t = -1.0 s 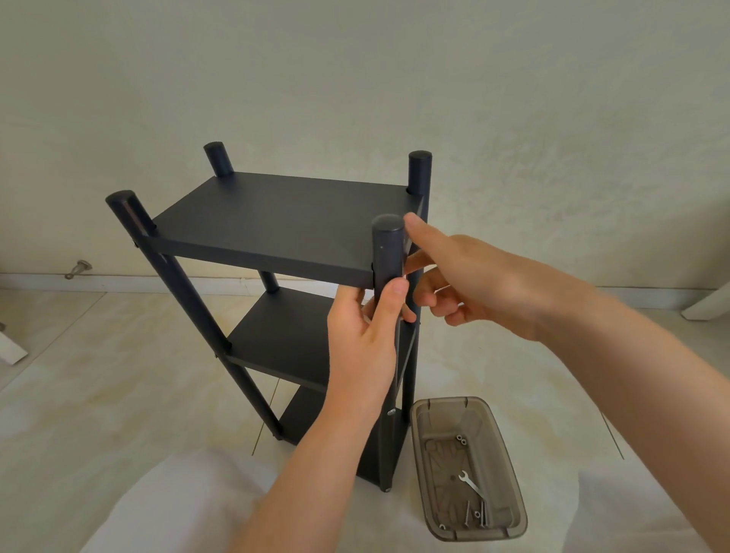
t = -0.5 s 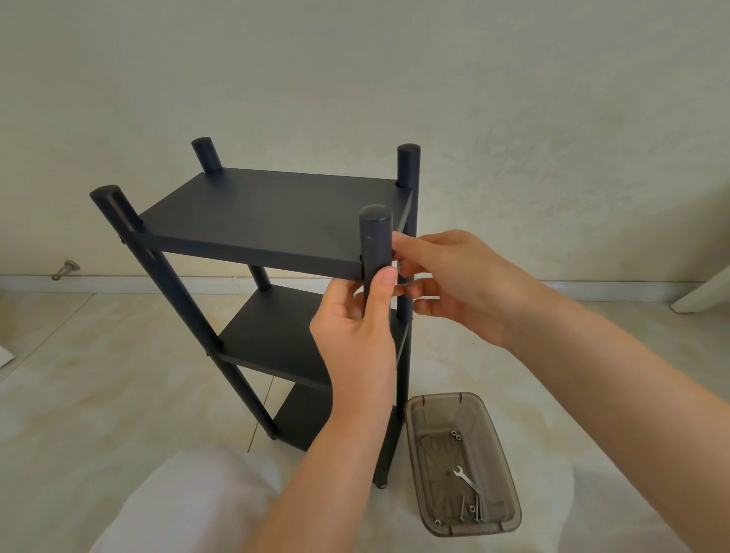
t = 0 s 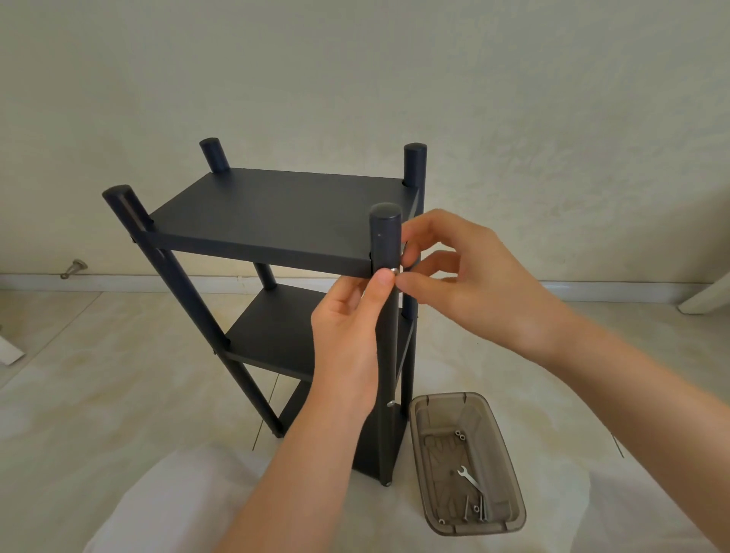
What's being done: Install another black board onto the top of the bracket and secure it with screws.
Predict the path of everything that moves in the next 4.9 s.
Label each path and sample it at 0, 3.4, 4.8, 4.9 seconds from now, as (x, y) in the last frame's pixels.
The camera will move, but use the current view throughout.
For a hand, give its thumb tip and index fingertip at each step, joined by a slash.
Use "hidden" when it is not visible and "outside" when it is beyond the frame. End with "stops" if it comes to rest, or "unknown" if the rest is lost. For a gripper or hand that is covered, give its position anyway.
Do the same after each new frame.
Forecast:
black three-tier shelf rack: (299, 319) (323, 301) (225, 344) (212, 353)
left hand: (392, 273)/(398, 270) (399, 261)/(379, 251) (203, 191)/(211, 204) (166, 190)/(177, 202)
right hand: (392, 274)/(390, 245) (444, 439)/(445, 446) (303, 275)/(290, 302) (285, 269)/(271, 295)

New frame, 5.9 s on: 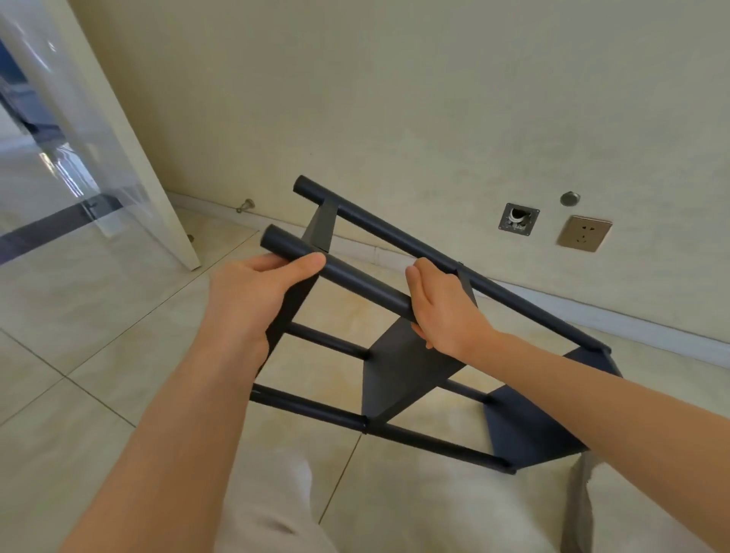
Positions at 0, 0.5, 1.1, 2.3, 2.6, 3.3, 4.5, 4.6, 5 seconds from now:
black three-tier shelf rack: (411, 359) (431, 350) (422, 330) (430, 338) (436, 344) (433, 341) (432, 338) stops
silver bolt: hidden (326, 332) (334, 342) (333, 372) (331, 384) stops
left hand: (321, 250)/(308, 255) (325, 332)/(316, 330) (336, 341)/(335, 343) (336, 374)/(341, 326) (338, 381)/(346, 335) (339, 382)/(345, 340) stops
right hand: (409, 293)/(412, 296) (400, 311)/(404, 315) (399, 319)/(402, 323) (355, 345)/(356, 348) (355, 356)/(350, 357) (332, 373)/(334, 378) (334, 380)/(334, 382) stops

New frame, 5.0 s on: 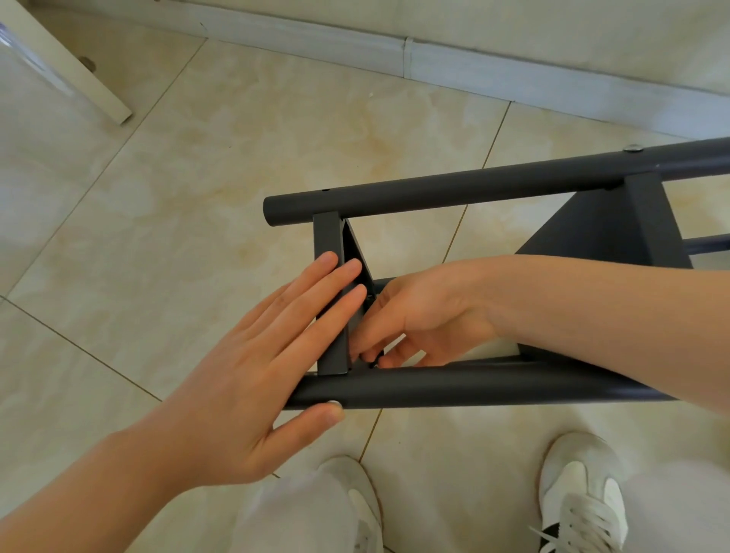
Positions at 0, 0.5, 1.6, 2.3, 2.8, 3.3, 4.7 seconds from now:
black three-tier shelf rack: (605, 274) (601, 266) (590, 263) (587, 267) (589, 261) (588, 262) (584, 263)

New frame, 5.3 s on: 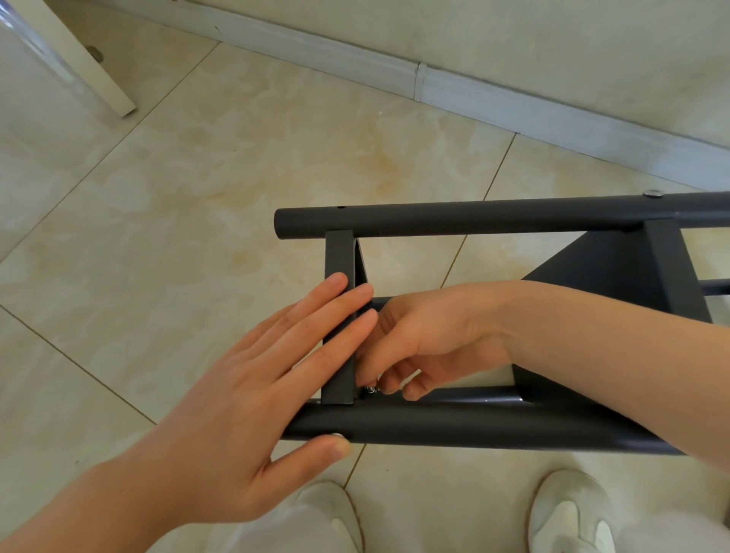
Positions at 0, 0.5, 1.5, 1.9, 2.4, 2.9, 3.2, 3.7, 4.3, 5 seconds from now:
black three-tier shelf rack: (610, 308) (613, 312) (634, 319) (631, 329) (632, 323) outside hidden hidden hidden hidden
left hand: (357, 415)/(370, 307) (360, 414)/(370, 307) (354, 434)/(333, 296) unknown
right hand: (354, 390)/(355, 396) (350, 395)/(366, 397) (377, 381)/(377, 392) (456, 427)/(425, 393) (489, 360)/(433, 343) (583, 75)/(505, 107) unknown

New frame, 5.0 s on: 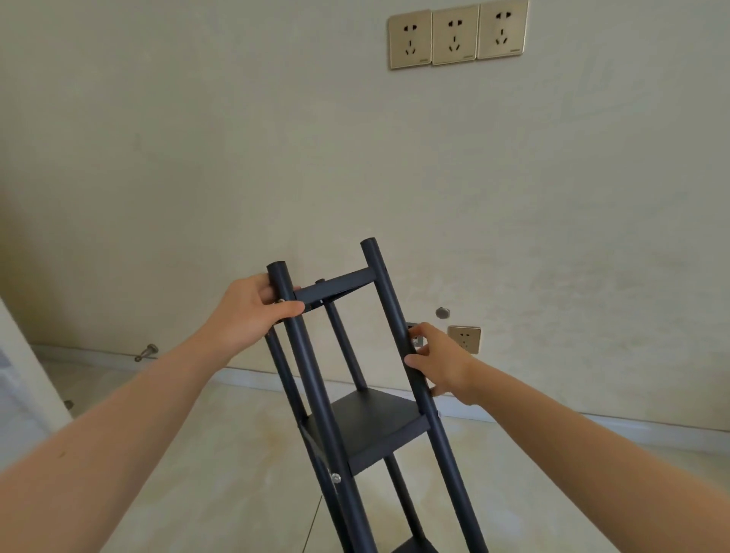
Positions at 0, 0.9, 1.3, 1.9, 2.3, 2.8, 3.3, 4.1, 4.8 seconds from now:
black three-tier shelf rack: (367, 424) (396, 460) (409, 476) (394, 503) (393, 502) (397, 512) (397, 505) (416, 505) (441, 513)
silver bolt: (281, 302) (322, 343) (311, 369) (292, 411) stops
left hand: (299, 306)/(298, 288) (335, 360)/(343, 310) (337, 392)/(332, 337) (315, 431)/(311, 387) (327, 457)/(315, 475) (454, 454)/(452, 453) (436, 445)/(438, 412) (441, 452)/(435, 430) (468, 449)/(463, 422)
right hand: (408, 357)/(404, 340) (448, 458)/(458, 428) (446, 494)/(459, 460) (433, 530)/(443, 496) (457, 503)/(459, 488) (465, 431)/(451, 385) (453, 430)/(446, 405) (504, 431)/(494, 419) outside

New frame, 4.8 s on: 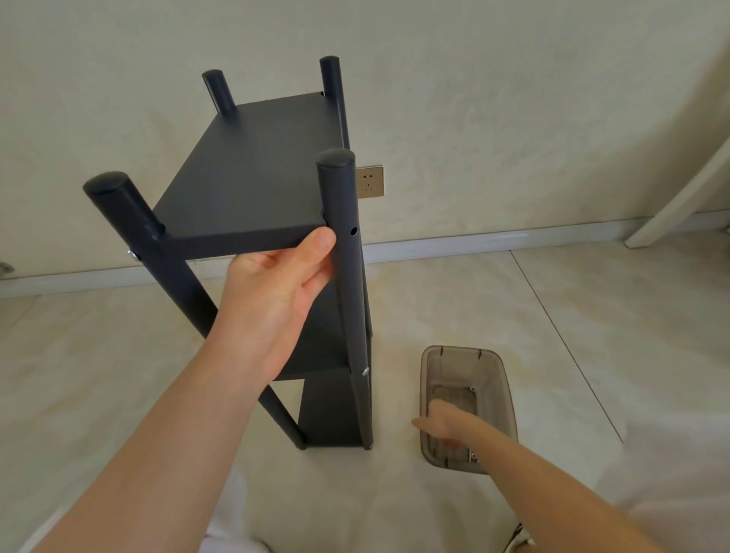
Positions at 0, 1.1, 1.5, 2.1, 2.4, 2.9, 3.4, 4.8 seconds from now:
black three-tier shelf rack: (314, 314) (317, 309) (315, 309) (313, 310) (300, 318) stops
silver bolt: hidden hidden hidden hidden hidden (373, 331) (372, 239) (353, 237)
left hand: (322, 237)/(323, 217) (329, 237)/(336, 231) unknown
right hand: (415, 416)/(430, 425) (436, 452)/(436, 441) (430, 459)/(429, 453) (433, 428)/(425, 424) (428, 374)/(426, 369) (382, 325)/(384, 332) (379, 265)/(380, 252) (353, 247)/(351, 235)

